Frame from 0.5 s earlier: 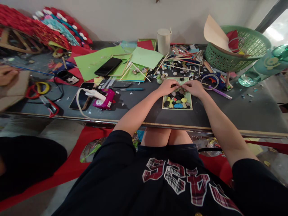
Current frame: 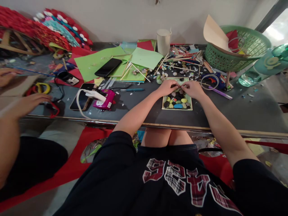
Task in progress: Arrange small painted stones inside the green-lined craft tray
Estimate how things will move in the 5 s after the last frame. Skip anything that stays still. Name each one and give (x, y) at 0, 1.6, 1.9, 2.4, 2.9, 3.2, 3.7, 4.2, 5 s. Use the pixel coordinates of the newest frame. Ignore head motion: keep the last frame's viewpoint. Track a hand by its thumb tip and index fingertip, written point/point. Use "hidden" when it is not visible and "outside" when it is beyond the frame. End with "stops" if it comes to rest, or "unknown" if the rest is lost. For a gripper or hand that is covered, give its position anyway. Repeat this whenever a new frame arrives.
white tape roll: (209, 82) (210, 80) (208, 80) (197, 77) (191, 74) (191, 77) (193, 69) (181, 72) (180, 74)
left hand: (178, 87)/(179, 88) (178, 88)/(180, 89) (178, 87)/(180, 89) (178, 86)/(180, 85) (180, 82)/(181, 74) (181, 82)/(181, 78) (181, 81)/(181, 76) (180, 80)/(179, 78) (180, 79)/(178, 83)
right hand: (182, 87)/(181, 88) (198, 83)/(200, 82) (201, 88)/(203, 84) (194, 82)/(194, 81) (189, 80)/(188, 76) (189, 82)/(188, 81) (191, 78)/(187, 75) (184, 79)/(179, 77) (189, 77)/(185, 76)

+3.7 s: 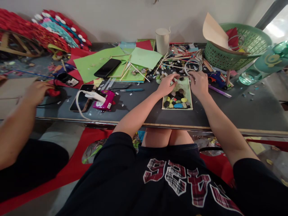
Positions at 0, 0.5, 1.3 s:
white tape roll: (193, 68) (181, 71) (180, 73)
left hand: (181, 80)/(181, 76) (180, 80)/(179, 78) (179, 79)/(178, 82)
right hand: (191, 78)/(187, 74) (184, 79)/(179, 76) (188, 77)/(184, 75)

